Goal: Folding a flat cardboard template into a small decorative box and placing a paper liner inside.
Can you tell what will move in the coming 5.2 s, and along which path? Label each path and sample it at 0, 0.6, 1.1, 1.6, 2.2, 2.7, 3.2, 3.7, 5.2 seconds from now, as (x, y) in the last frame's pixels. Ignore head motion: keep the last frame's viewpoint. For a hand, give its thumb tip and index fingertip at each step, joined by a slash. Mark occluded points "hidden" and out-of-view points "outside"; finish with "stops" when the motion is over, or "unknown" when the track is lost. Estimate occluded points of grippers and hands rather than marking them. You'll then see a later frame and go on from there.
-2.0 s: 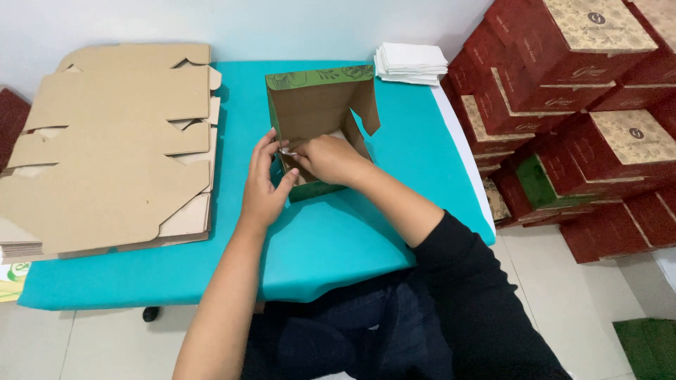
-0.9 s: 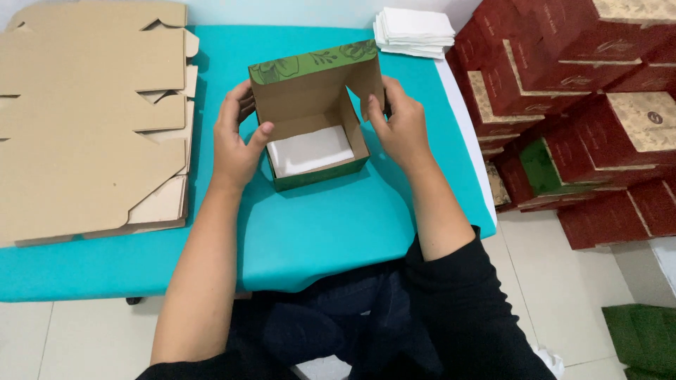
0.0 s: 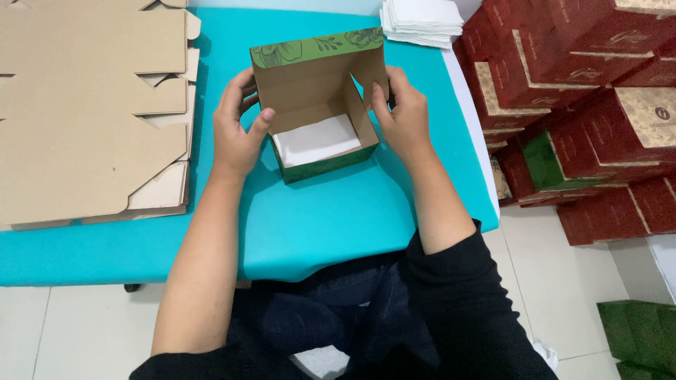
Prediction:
green and tan floral cardboard box: (319, 111) (320, 115) (313, 116) (310, 118) (310, 118) (306, 113) stops
left hand: (275, 111)/(260, 68) (276, 112)/(261, 69) (265, 106)/(256, 69) (259, 104)/(252, 69) (259, 104)/(251, 70) (248, 94)/(249, 63) (245, 99)/(248, 81) (234, 97)/(228, 68) (231, 101)/(230, 72)
right hand: (376, 89)/(375, 71) (367, 103)/(380, 101) (365, 116)/(365, 85) (360, 118)/(370, 107) (360, 116)/(372, 110) (356, 115)/(370, 118) (354, 113)/(368, 119) (353, 112)/(366, 120) (358, 120)/(366, 118)

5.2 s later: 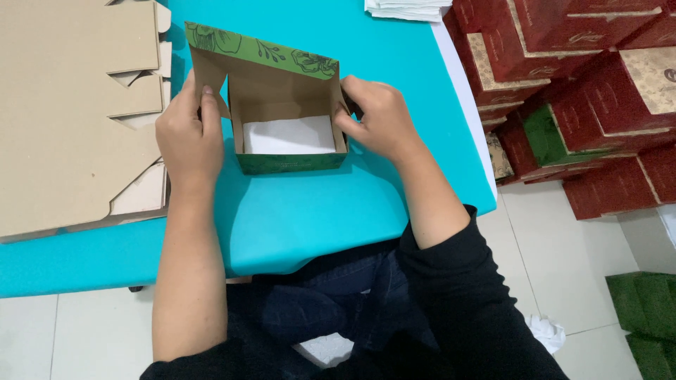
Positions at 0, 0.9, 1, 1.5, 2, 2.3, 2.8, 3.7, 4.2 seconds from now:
green and tan floral cardboard box: (281, 106) (298, 114) (295, 112) (294, 113) (296, 119) stops
left hand: (203, 94)/(199, 63) (241, 119)/(235, 67) (237, 128)/(241, 75) (257, 164)/(240, 96) (250, 149)/(255, 123) (253, 154)/(256, 138) (254, 159)/(257, 150) (250, 155)/(256, 152) (249, 155)/(256, 141)
right hand: (340, 107)/(348, 103) (347, 92)/(343, 58) (355, 108)/(343, 78) (361, 122)/(342, 93) (349, 142)/(342, 126) (351, 144)/(344, 128) (348, 145)/(342, 134) (352, 128)/(347, 139) (348, 142)/(328, 103)

